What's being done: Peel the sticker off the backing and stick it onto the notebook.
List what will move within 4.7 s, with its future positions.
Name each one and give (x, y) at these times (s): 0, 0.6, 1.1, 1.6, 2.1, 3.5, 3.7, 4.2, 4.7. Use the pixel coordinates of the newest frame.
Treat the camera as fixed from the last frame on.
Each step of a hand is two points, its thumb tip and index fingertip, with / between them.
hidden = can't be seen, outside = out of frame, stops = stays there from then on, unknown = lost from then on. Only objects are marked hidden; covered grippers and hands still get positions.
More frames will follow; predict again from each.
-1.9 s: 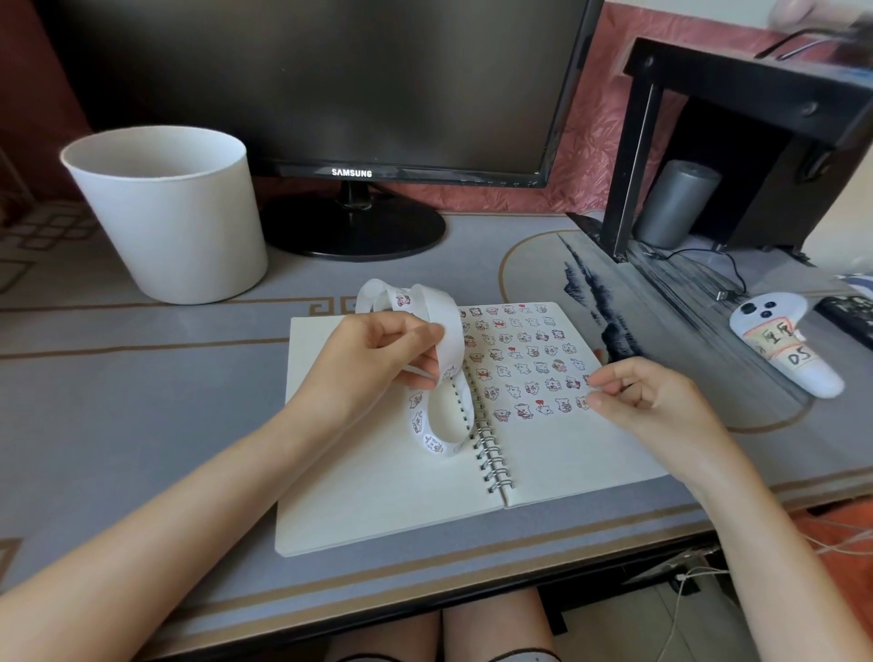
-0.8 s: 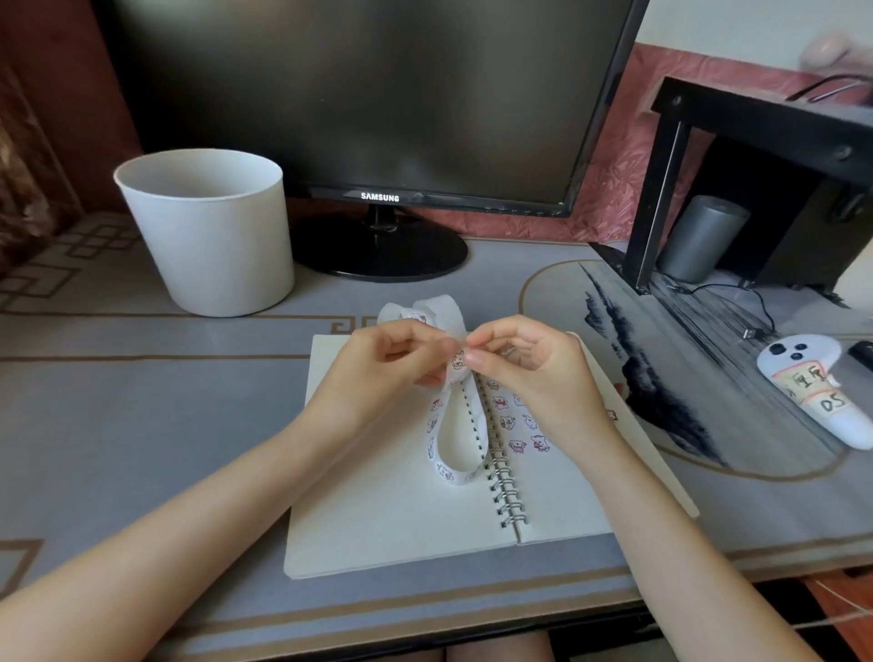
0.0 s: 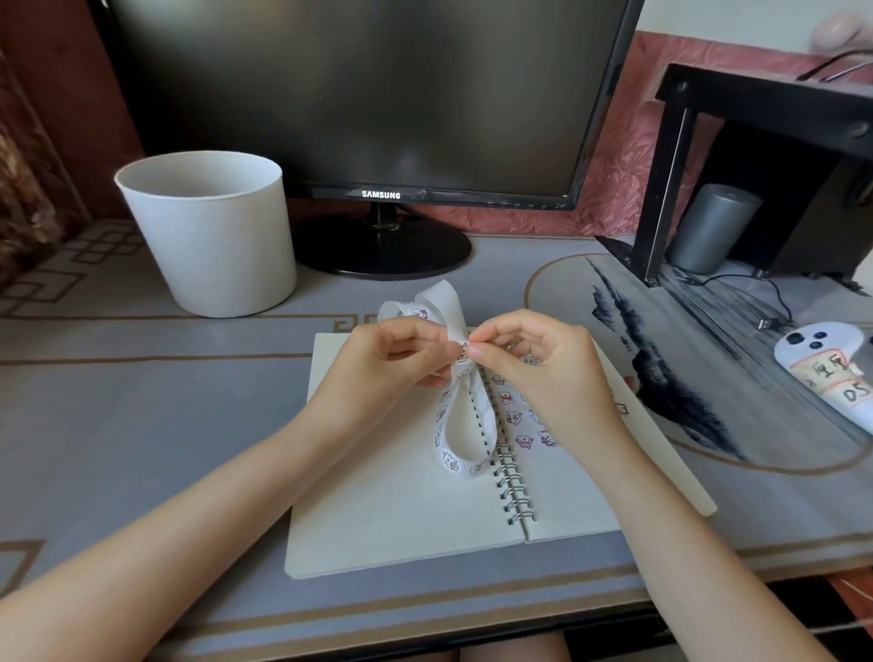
round cartoon sticker: (462, 356) (461, 363) (518, 371) (635, 419) (634, 426) stops
left hand: (456, 348)/(459, 353) (456, 344)/(458, 360) (453, 345)/(454, 366) (455, 349)/(455, 370) stops
right hand: (469, 350)/(469, 343) (466, 358)/(470, 358) (523, 368)/(528, 367) (634, 409)/(635, 417) (631, 417)/(635, 418) (631, 419)/(641, 412) (637, 408)/(642, 406) (629, 408)/(637, 408) (635, 431)/(639, 412)

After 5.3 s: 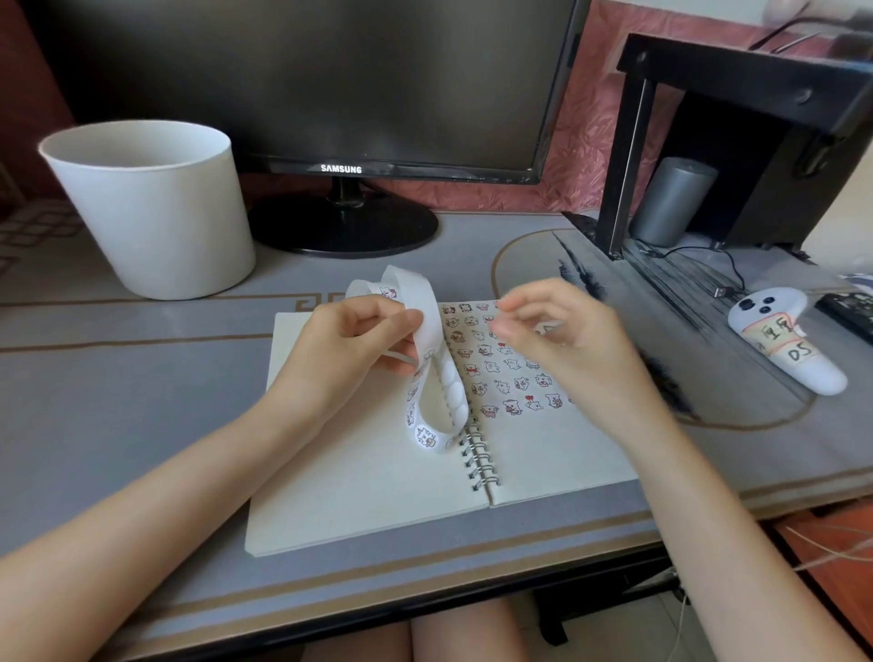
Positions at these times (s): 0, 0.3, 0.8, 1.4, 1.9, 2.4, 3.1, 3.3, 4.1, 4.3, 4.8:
round cartoon sticker with red accent: (390, 293) (418, 332) (426, 312) (431, 317) (431, 336) (485, 358) (499, 430) stops
round cartoon sticker: hidden (414, 357) (427, 343) (431, 348) (435, 364) (430, 363) hidden hidden hidden hidden hidden
left hand: (416, 313)/(419, 338) (400, 291)/(410, 311) (421, 318)/(430, 322) (426, 328)/(435, 322) (422, 319)/(426, 338) (412, 318)/(415, 340) (417, 323)/(421, 342) stops
right hand: (492, 327)/(495, 312) (424, 334)/(433, 313) (438, 316)/(434, 306) (435, 325)/(441, 311) (431, 338)/(436, 331) (488, 354)/(496, 354) (491, 426)/(501, 424) (493, 428)/(501, 426) (491, 426)/(501, 427) (493, 425)/(503, 427) (491, 411)/(505, 409)

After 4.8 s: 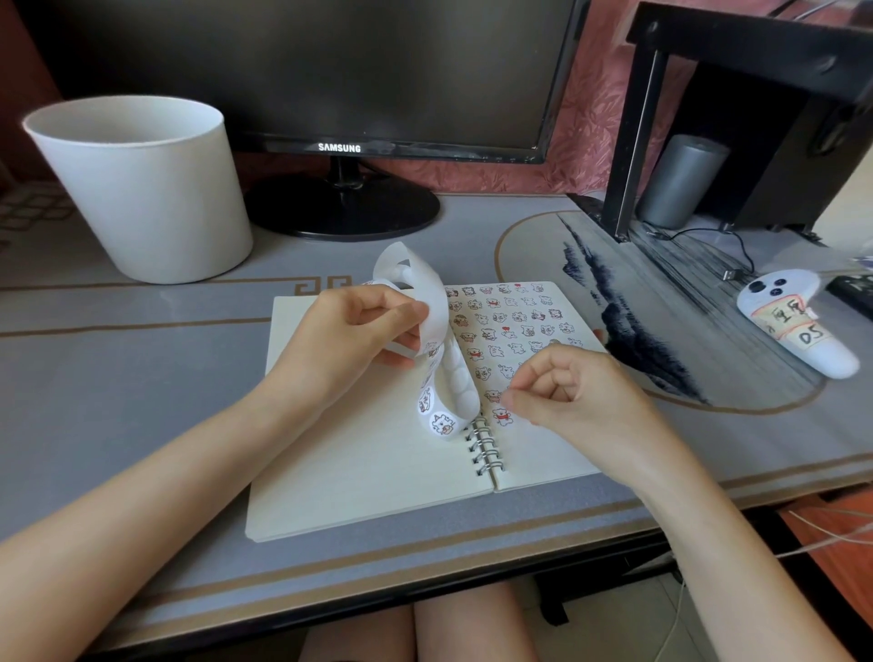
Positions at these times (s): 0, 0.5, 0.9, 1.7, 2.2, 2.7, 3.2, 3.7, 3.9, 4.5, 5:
round cartoon sticker: hidden hidden hidden (423, 323) (428, 313) (433, 311) (438, 319) (460, 318) (512, 349) (527, 408) (527, 410)
left hand: (420, 305)/(426, 326) (421, 304)/(425, 327) (420, 303)/(425, 327) (403, 277)/(415, 297) (424, 294)/(427, 307) (426, 298)/(432, 311) (426, 301)/(435, 317) (418, 299)/(427, 322) stops
right hand: (495, 396)/(510, 393) (492, 397)/(512, 392) (487, 407)/(513, 395) (437, 324)/(442, 303) (437, 313)/(435, 299) (440, 311)/(436, 296) (444, 320)/(442, 313) (465, 320)/(471, 315) (514, 342)/(518, 343) (517, 398)/(525, 397) (515, 401)/(526, 402)

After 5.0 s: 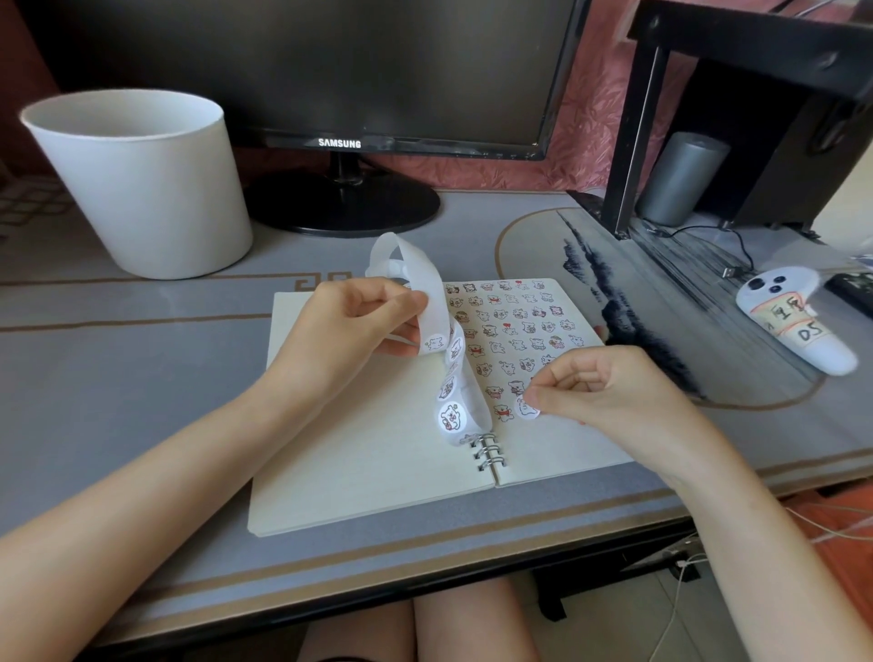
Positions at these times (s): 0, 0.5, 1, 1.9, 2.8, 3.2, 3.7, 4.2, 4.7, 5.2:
round cartoon sticker: (434, 343) (434, 342) (434, 342) (434, 342) (435, 330) (424, 314) (432, 301) (430, 310) (487, 303) (556, 395)
left hand: (419, 296)/(426, 322) (420, 297)/(426, 323) (418, 295)/(425, 322) (419, 296)/(425, 323) (415, 282)/(425, 308) (400, 266)/(410, 292) (423, 290)/(427, 302) (417, 285)/(428, 311) (414, 288)/(421, 317) (413, 290)/(423, 317)
right hand: (516, 397)/(527, 398) (517, 399)/(527, 400) (517, 400)/(529, 403) (522, 395)/(531, 385) (479, 313)/(483, 300) (428, 313)/(436, 291) (434, 299)/(436, 288) (432, 306)/(434, 302) (488, 301)/(493, 296) (548, 387)/(550, 384)

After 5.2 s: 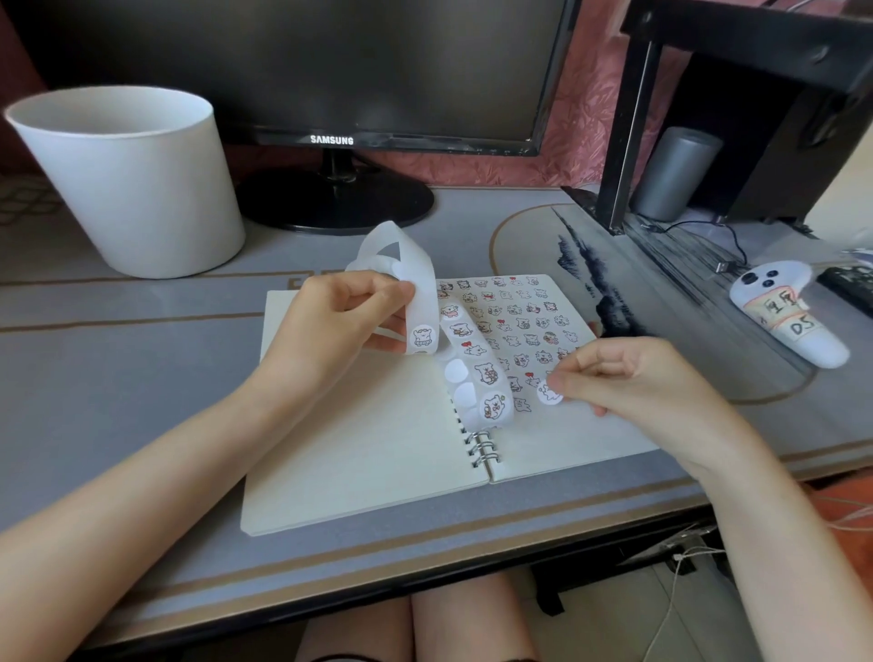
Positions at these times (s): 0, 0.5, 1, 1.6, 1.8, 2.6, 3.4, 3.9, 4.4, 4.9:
white sticker backing strip: (426, 319) (425, 319) (425, 318) (425, 318) (425, 318) (425, 317) (396, 288) (398, 293) (405, 292) (415, 297)
round cartoon sticker: (421, 336) (422, 335) (424, 336) (424, 336) (424, 335) (424, 332) (388, 282) (394, 293) (402, 275) (413, 282)
left hand: (406, 287)/(417, 314) (406, 287)/(418, 314) (407, 285)/(419, 314) (406, 285)/(414, 312) (407, 284)/(418, 313) (404, 281)/(421, 309) (359, 232)/(378, 262) (371, 246)/(387, 272) (374, 230)/(399, 269) (403, 268)/(415, 283)
right hand: (542, 383)/(545, 380) (536, 387)/(541, 387) (533, 392)/(542, 391) (541, 388)/(548, 379) (532, 381)/(546, 374) (536, 354)/(536, 365) (408, 274)/(415, 279) (426, 230)/(419, 246) (413, 288)/(414, 270) (424, 283)/(419, 269)

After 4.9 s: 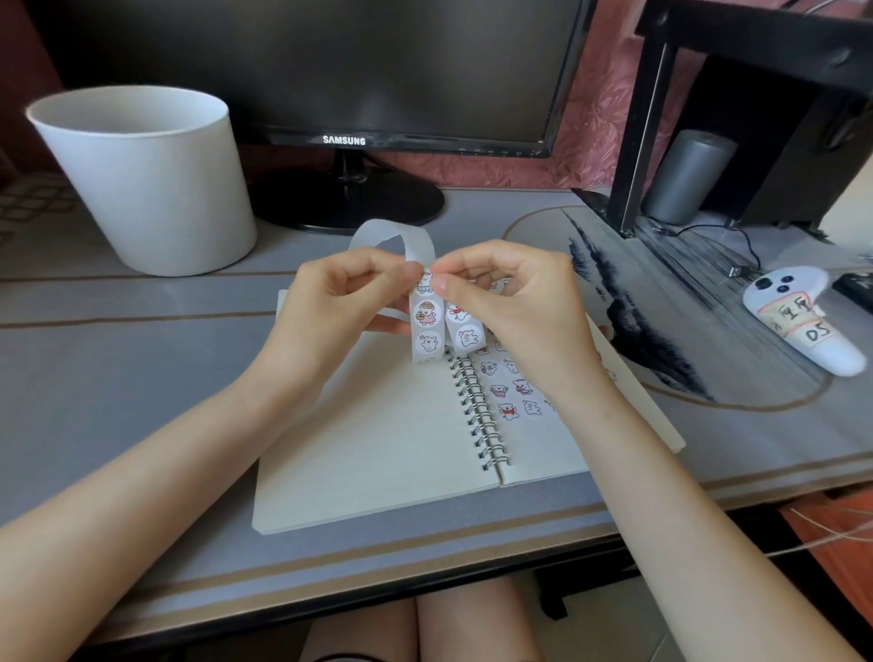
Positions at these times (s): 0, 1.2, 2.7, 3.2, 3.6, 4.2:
round cartoon sticker: (426, 284) (429, 299) (583, 392) (579, 398) stops
left hand: (415, 269)/(427, 285) (410, 272)/(418, 302) (418, 277)/(417, 310) stops
right hand: (436, 285)/(432, 271) (432, 293)/(432, 288) (578, 383)/(580, 380) (568, 392)/(574, 385) stops

